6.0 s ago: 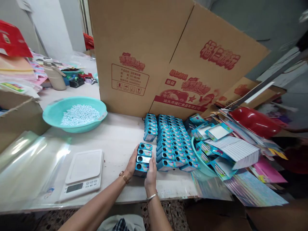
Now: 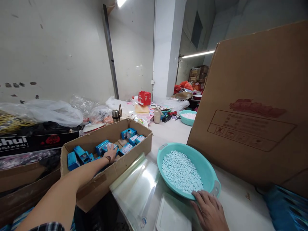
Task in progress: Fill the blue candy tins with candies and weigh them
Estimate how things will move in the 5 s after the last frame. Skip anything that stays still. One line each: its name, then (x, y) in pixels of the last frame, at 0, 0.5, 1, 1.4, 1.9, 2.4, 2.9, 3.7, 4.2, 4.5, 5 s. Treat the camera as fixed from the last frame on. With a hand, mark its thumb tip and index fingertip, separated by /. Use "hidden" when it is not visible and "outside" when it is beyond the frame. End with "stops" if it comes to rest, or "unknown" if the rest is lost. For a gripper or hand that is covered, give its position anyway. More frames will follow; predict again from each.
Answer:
blue candy tin: hidden (112, 145) (114, 134) (128, 191) outside outside (197, 229) outside (188, 205) (162, 168) (181, 148)
blue candy tin: hidden (106, 148) (115, 137) (146, 172) outside outside outside outside (194, 228) (164, 178) (181, 155)
teal basin of candies: (187, 171) (187, 171) (188, 171) (192, 177) (196, 177) (196, 177) (196, 177) (196, 177) (196, 177) (196, 176) (198, 181)
left hand: (119, 155)/(118, 149) (119, 148)/(119, 147) (114, 142)/(117, 134) (127, 190)/(130, 143) outside outside outside/(181, 205) outside/(203, 225) (193, 214)/(185, 193) (165, 170)/(162, 164) (187, 152)/(180, 147)
right hand: (194, 202)/(193, 194) (195, 202)/(193, 194) (194, 202)/(193, 193) (203, 208)/(200, 202) outside outside outside outside outside/(210, 203) (196, 211)/(198, 208) (190, 161)/(189, 161)

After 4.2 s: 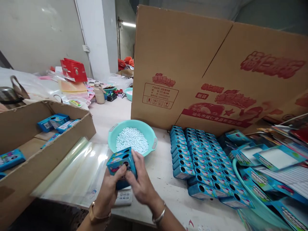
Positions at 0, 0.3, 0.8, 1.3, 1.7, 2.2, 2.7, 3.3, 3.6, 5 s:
blue candy tin: (119, 160) (98, 145) (118, 122) (122, 126) (128, 135) (136, 144) (134, 129) (135, 131) (133, 131) (135, 146)
blue candy tin: (123, 172) (102, 152) (119, 128) (122, 132) (127, 140) (133, 149) (133, 133) (136, 135) (133, 135) (134, 151)
left hand: (121, 164)/(120, 155) (101, 145)/(100, 142) (123, 124)/(119, 122) (127, 130)/(122, 125) unknown
right hand: (132, 169)/(134, 151) (133, 161)/(135, 159) (130, 130)/(130, 131) (127, 153)/(128, 151) (142, 142)/(144, 142) (140, 136)/(142, 139) (139, 120)/(137, 121) (138, 122)/(137, 123) (138, 124)/(136, 124) unknown

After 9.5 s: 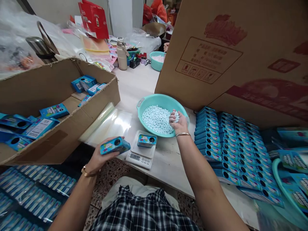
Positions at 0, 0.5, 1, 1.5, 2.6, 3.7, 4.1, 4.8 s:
blue candy tin: (147, 141) (147, 141) (147, 141) (149, 141) (146, 140) (146, 141) (158, 122) (156, 126)
blue candy tin: (115, 147) (117, 133) stops
handful of pale blue candies: (175, 117) (174, 120) (175, 115) (161, 131) (167, 131) hidden hidden hidden
left hand: (120, 152)/(120, 137) (124, 136)/(120, 127) (142, 152)/(131, 131) (154, 144)/(155, 134) (134, 142)/(132, 132) (145, 145)/(143, 134) (158, 126)/(161, 116) (153, 131)/(151, 122)
right hand: (177, 112)/(176, 111) (178, 112)/(176, 114) (173, 107)/(173, 113) (168, 119)/(164, 124) (171, 120)/(168, 125) (161, 115)/(162, 115) (174, 113)/(167, 114) (171, 118)/(174, 116)

